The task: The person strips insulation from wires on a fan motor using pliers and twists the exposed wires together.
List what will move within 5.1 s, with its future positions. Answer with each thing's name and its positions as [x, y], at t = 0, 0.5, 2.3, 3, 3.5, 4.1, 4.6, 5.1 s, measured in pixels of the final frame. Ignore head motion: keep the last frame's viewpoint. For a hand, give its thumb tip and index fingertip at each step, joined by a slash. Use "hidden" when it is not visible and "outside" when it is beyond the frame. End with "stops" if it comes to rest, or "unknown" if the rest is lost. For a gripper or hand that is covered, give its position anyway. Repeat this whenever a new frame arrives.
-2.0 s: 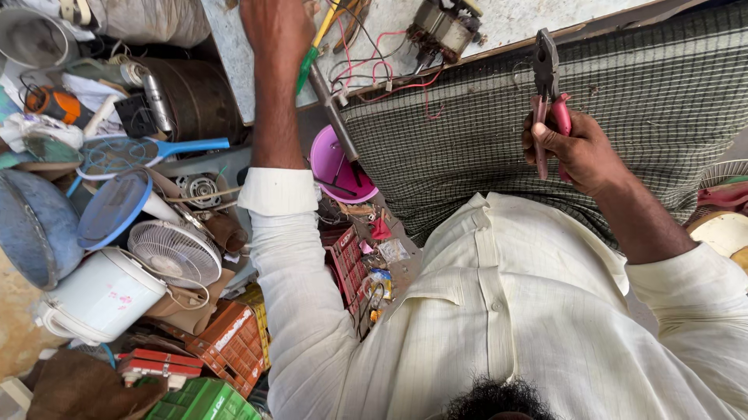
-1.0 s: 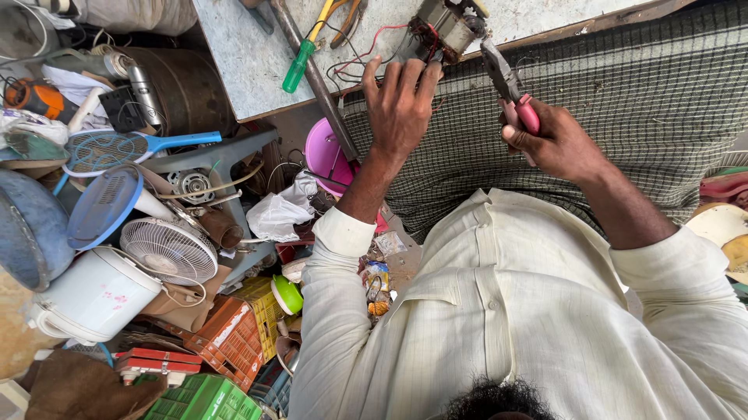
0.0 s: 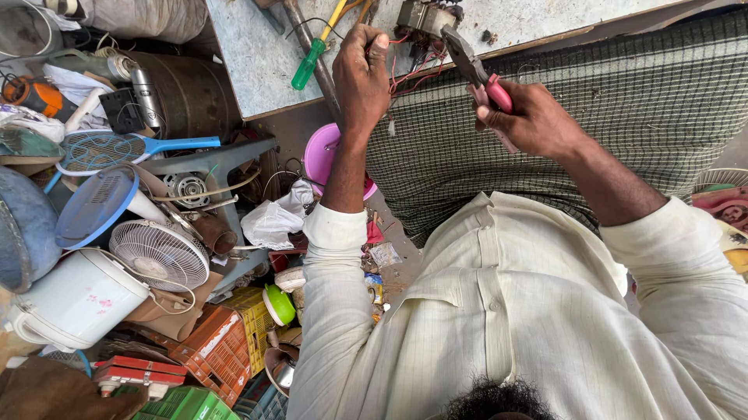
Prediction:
pliers with pink-red handles: [482, 84] [460, 98] [478, 108] [520, 88] [518, 78] [516, 63] [530, 49] hidden
small metal fan motor with wires: [428, 21] [426, 25] [432, 19] [471, 21] [463, 19] [464, 14] [471, 8] outside
left hand: [384, 34]/[383, 41] [400, 59]/[399, 60] [432, 69]/outside [474, 58]/outside [475, 58]/outside [478, 47]/outside [485, 44]/outside [490, 30]/outside
right hand: [478, 115]/[480, 99] [464, 126]/[462, 113] [483, 137]/[477, 129] [516, 120]/[525, 115] [516, 110]/[531, 104] [506, 105]/[524, 87] [541, 97]/[561, 65] [551, 33]/[573, 16]

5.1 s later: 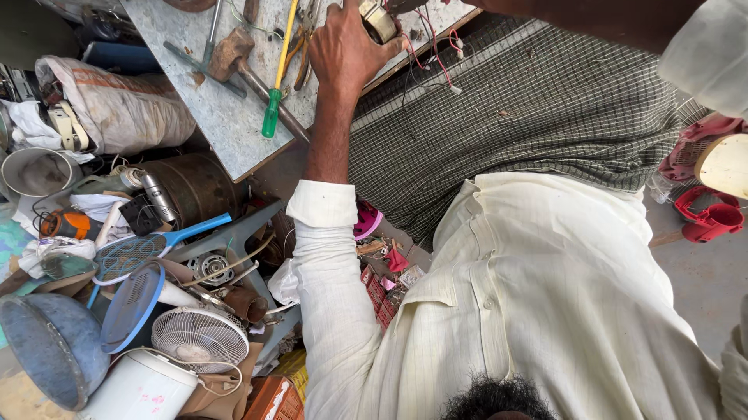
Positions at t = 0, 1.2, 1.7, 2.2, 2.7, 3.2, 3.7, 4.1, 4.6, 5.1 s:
pliers with pink-red handles: hidden [444, 80] [436, 101] [406, 111] [373, 98] [364, 87] [359, 80] [353, 83] [359, 85] [360, 89]
small metal fan motor with wires: [375, 19] [359, 35] [349, 43] [336, 49] [323, 54] [317, 58] [313, 65] stops
short piece of red and black wire: hidden hidden [326, 92] [307, 99] [312, 109] stops
left hand: [405, 43]/outside [390, 65]/[373, 54] [339, 68]/[337, 62] [321, 70]/[322, 62] [316, 81]/[314, 70] [312, 79]/[309, 67] [314, 66]/[313, 60] [320, 69]/[318, 65] [318, 71]/[319, 68] [314, 73]/[318, 70]
right hand: [451, 29]/[467, 9] [453, 117]/[458, 103] [448, 126]/[443, 117] [418, 139]/[416, 140] [381, 122]/[394, 120] [371, 110]/[383, 109] [363, 102]/[370, 97] [357, 111]/[360, 109] [360, 110]/[357, 104] [360, 103]/[363, 115]

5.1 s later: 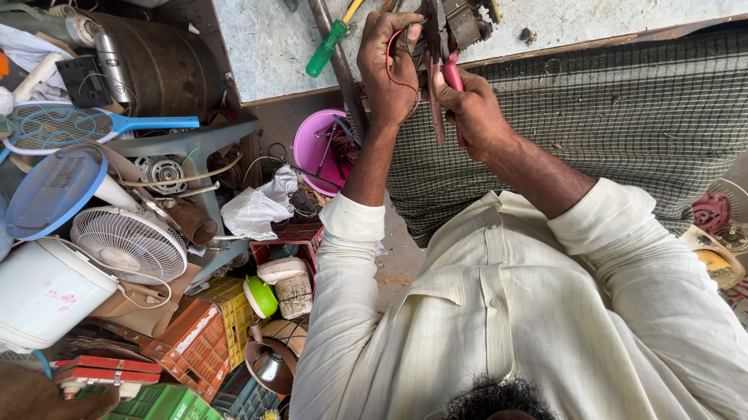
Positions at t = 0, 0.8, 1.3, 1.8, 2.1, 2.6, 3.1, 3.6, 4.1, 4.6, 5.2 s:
pliers with pink-red handles: [442, 61] [431, 54] [506, 74] [528, 96] [516, 98] [516, 100] [503, 102] [448, 100] stops
small metal fan motor with wires: [463, 23] [447, 16] [447, 16] [447, 16] [447, 16] [447, 16] [429, 17] stops
short piece of red and black wire: [389, 61] [295, 17] hidden hidden hidden hidden hidden hidden hidden hidden hidden
left hand: [416, 23]/[419, 21] outside unknown
right hand: [437, 77]/[430, 90] [434, 73]/[418, 83] [502, 103]/[480, 94] [519, 123]/[502, 112] [509, 122]/[494, 114] [509, 123]/[495, 115] [495, 129]/[485, 119] [442, 119]/[441, 120] stops

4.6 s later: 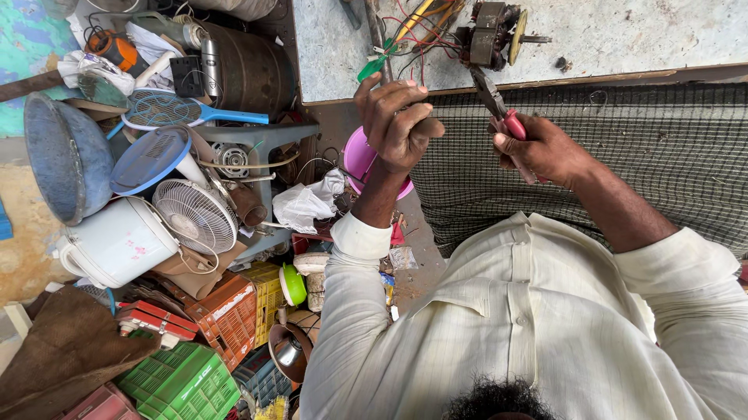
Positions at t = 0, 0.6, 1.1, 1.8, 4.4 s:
pliers with pink-red handles: [501, 117] [504, 118] [506, 117] [545, 108] [621, 127]
small metal fan motor with wires: [494, 35] [494, 35] [494, 35] [504, 22] hidden
left hand: [448, 132]/[423, 111] [397, 91]/[407, 85] [460, 83]/[441, 35] [494, 46]/outside unknown
right hand: [495, 137]/[498, 134] [494, 138]/[496, 137] [499, 136]/[500, 131] [534, 127]/[529, 125] [603, 149]/[595, 140]

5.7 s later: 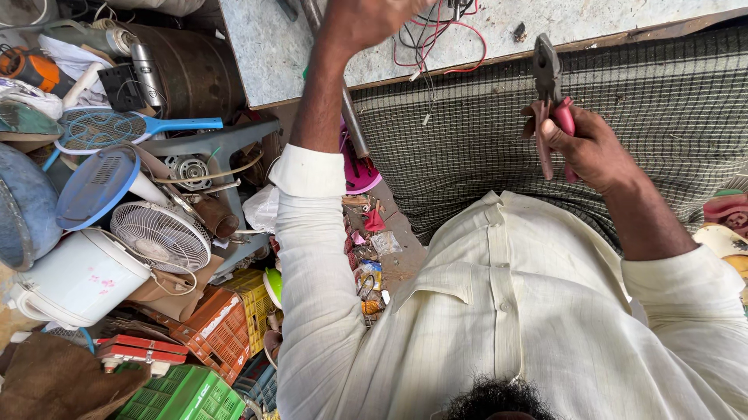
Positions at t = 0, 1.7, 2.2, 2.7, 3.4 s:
pliers with pink-red handles: [550, 103] [559, 33] [546, 47] [536, 39] [563, 27]
left hand: [419, 7]/[408, 1] [510, 13]/outside unknown
right hand: [541, 124]/[532, 115] [556, 73]/[588, 44] [533, 80]/[532, 81] [532, 66]/[513, 77] [555, 55]/[571, 39]

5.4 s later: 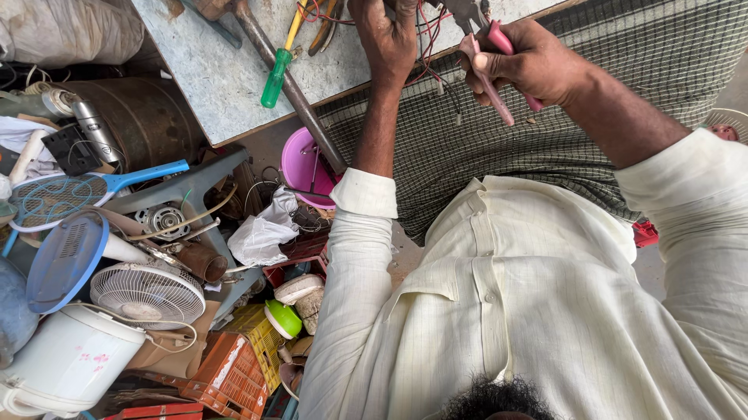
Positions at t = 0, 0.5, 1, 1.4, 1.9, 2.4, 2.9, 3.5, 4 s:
pliers with pink-red handles: [480, 33] [464, 42] [483, 30] [571, 24] [526, 43] [514, 67] [492, 72] stops
right hand: [470, 62]/[471, 71] [471, 59]/[452, 75] [480, 50]/[466, 57] [551, 20]/[543, 15] [511, 76]/[504, 52] [502, 102]/[494, 79] [485, 108]/[478, 90] stops

